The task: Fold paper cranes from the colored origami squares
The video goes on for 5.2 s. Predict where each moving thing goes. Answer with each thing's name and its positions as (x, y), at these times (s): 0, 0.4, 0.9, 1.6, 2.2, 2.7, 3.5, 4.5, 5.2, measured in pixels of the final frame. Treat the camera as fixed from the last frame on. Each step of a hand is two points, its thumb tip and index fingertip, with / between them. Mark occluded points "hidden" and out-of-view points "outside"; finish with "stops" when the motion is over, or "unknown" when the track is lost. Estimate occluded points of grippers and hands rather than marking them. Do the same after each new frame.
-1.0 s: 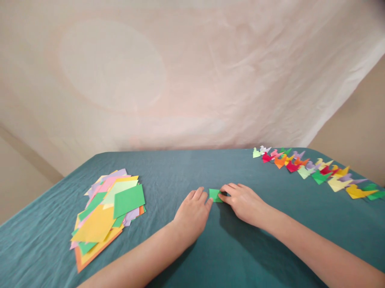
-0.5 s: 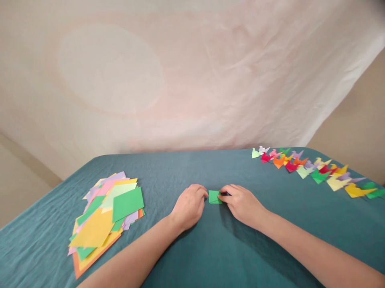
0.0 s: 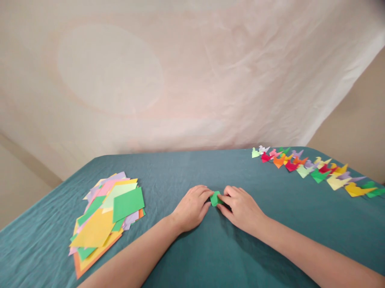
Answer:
left hand: (210, 204)/(217, 195) (210, 204)/(217, 201) (211, 204)/(214, 206) (213, 206)/(215, 207) (215, 203)/(216, 206) (214, 200)/(215, 203) (213, 200)/(212, 202) (221, 219)/(220, 202) (220, 221)/(220, 203)
right hand: (220, 204)/(220, 203) (217, 210)/(217, 201) (218, 207)/(214, 206) (221, 202)/(219, 205) (222, 205)/(218, 204) (222, 205)/(218, 204) (240, 209)/(216, 206) (242, 217)/(217, 207) (243, 217)/(218, 208)

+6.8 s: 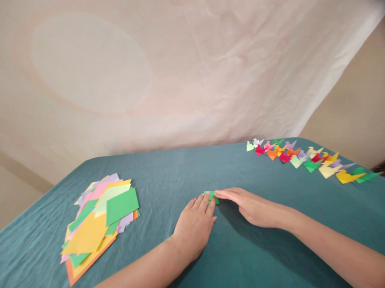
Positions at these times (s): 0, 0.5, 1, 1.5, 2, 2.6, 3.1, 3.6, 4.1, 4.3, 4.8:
left hand: (215, 218)/(217, 201) (214, 217)/(219, 204) (215, 217)/(221, 205) (211, 206)/(216, 203) (212, 205)/(213, 207) (208, 201)/(209, 203) (209, 199)/(209, 202) (208, 196)/(208, 198) (207, 196)/(209, 193) (212, 203)/(216, 198) (219, 219)/(217, 197)

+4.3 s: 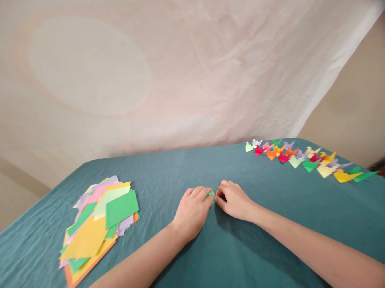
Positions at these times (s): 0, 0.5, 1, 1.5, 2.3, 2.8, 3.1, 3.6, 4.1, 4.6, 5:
left hand: (213, 204)/(217, 199) (220, 220)/(218, 198) unknown
right hand: (218, 197)/(219, 200) (220, 197)/(221, 201) (229, 202)/(219, 205) (226, 204)/(218, 207) (223, 208)/(219, 207) (231, 199)/(216, 202) (227, 201)/(214, 205) (223, 203)/(214, 205) (220, 204)/(216, 207) stops

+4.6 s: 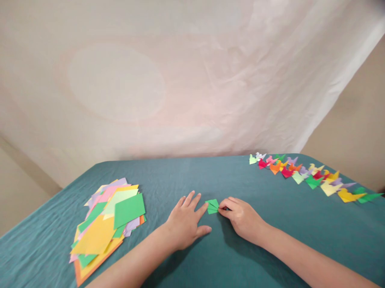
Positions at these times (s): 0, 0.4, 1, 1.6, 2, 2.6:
left hand: (213, 229)/(209, 204) (222, 233)/(221, 206) (217, 224)/(213, 202) (218, 226)/(214, 204) (217, 222)/(215, 204) (213, 212)/(213, 198)

